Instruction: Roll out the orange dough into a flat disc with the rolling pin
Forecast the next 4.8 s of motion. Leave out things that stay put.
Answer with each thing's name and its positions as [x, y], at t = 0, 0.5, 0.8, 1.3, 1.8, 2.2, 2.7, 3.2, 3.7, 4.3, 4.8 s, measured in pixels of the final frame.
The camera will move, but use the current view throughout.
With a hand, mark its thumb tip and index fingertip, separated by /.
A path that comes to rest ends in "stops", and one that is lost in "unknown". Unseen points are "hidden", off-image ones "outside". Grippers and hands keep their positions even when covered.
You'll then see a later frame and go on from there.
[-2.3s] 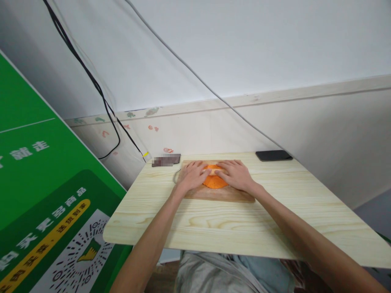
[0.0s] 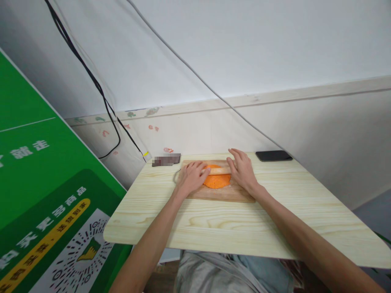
wooden rolling pin: [214, 171] [215, 172] [214, 174] [217, 182] [218, 185] [217, 178] [213, 171] [213, 172] [212, 174] [213, 173] [213, 171]
left hand: [207, 168]/[207, 166] [201, 166]/[202, 168] [202, 168]/[204, 167] [202, 180]/[204, 171] [205, 179]/[206, 170] [205, 173]/[205, 167] [201, 161]/[201, 156] [199, 164]/[200, 161] [198, 168]/[201, 165] [199, 165]/[199, 159] [199, 162]/[199, 155]
right hand: [229, 158]/[228, 149] [229, 165]/[226, 161] [228, 169]/[226, 168] [230, 187]/[228, 171] [229, 198]/[230, 175] [227, 179]/[226, 167] [225, 164]/[224, 163] [224, 166]/[224, 165] [224, 167]/[224, 170] [225, 164]/[223, 161] [226, 162]/[224, 156]

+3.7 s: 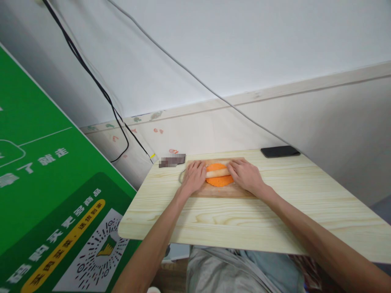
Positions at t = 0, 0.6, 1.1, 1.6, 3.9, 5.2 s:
left hand: [204, 168]/[206, 164] [204, 164]/[204, 159] [204, 162]/[204, 155] [203, 162]/[204, 156] [204, 166]/[205, 162] [203, 161]/[204, 161]
right hand: [229, 165]/[229, 168] [230, 162]/[228, 159] [231, 160]/[229, 155] [232, 165]/[230, 159] [231, 162]/[228, 160] unknown

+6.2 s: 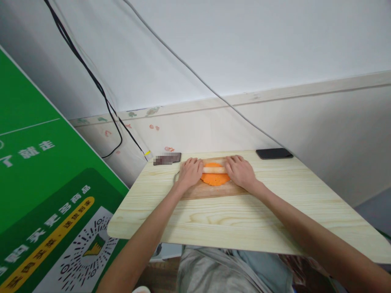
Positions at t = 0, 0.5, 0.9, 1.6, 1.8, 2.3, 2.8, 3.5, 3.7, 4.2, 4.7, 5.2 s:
wooden rolling pin: [214, 170] [215, 178] [215, 168] [216, 180] [215, 177] [213, 170] [213, 171] [213, 169] [213, 171] [219, 171] [219, 161] [217, 161]
left hand: [201, 163]/[202, 163] [201, 179]/[202, 169] [202, 161]/[201, 158] [202, 179]/[201, 169] [202, 174]/[202, 166] [198, 161]/[200, 167] [198, 161]/[200, 168] [198, 162]/[200, 167] [197, 162]/[201, 167] [209, 169]/[208, 168] [206, 167]/[204, 167] [205, 167]/[202, 167]
right hand: [228, 162]/[227, 160] [229, 179]/[229, 165] [224, 159]/[224, 155] [229, 183]/[227, 166] [228, 176]/[226, 162] [224, 161]/[223, 154] [226, 168]/[227, 161] [225, 165]/[225, 155] [225, 171]/[225, 159] [234, 165]/[230, 166] [243, 159]/[238, 155] [232, 171]/[227, 171]

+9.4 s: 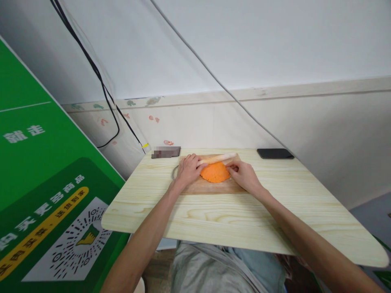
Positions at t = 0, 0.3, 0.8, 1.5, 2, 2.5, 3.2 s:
wooden rolling pin: [216, 158] [217, 158] [216, 159] [212, 162] [212, 168] [215, 177] [212, 163]
left hand: [205, 164]/[202, 164] [205, 164]/[201, 164] [206, 163]/[202, 164] [200, 158]/[202, 158] [201, 163]/[202, 166] [200, 173]/[200, 166] [198, 154]/[199, 147]
right hand: [230, 168]/[225, 169] [232, 173]/[226, 173] [233, 164]/[228, 168] [224, 156]/[221, 151] [225, 167]/[225, 156] [227, 188]/[228, 166] [223, 157]/[222, 154]

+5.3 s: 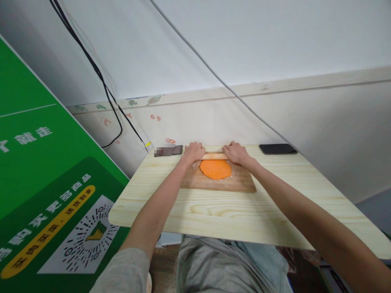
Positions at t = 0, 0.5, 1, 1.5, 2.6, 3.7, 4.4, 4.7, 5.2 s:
wooden rolling pin: [214, 155] [213, 155] [214, 157] [215, 158] [216, 165] stops
left hand: [201, 147]/[201, 149] [202, 145]/[200, 148] [202, 146]/[200, 150] [201, 150]/[202, 150] [204, 159]/[203, 159] [213, 170]/[210, 157] [215, 171]/[209, 154] [215, 170]/[207, 155] [218, 171]/[208, 156]
right hand: [225, 149]/[224, 150] [226, 146]/[224, 149] [227, 149]/[224, 149] [227, 151]/[226, 152] [228, 163]/[228, 155] [222, 169]/[220, 158] [219, 170]/[219, 160] [221, 169]/[219, 160] [222, 167]/[219, 160]

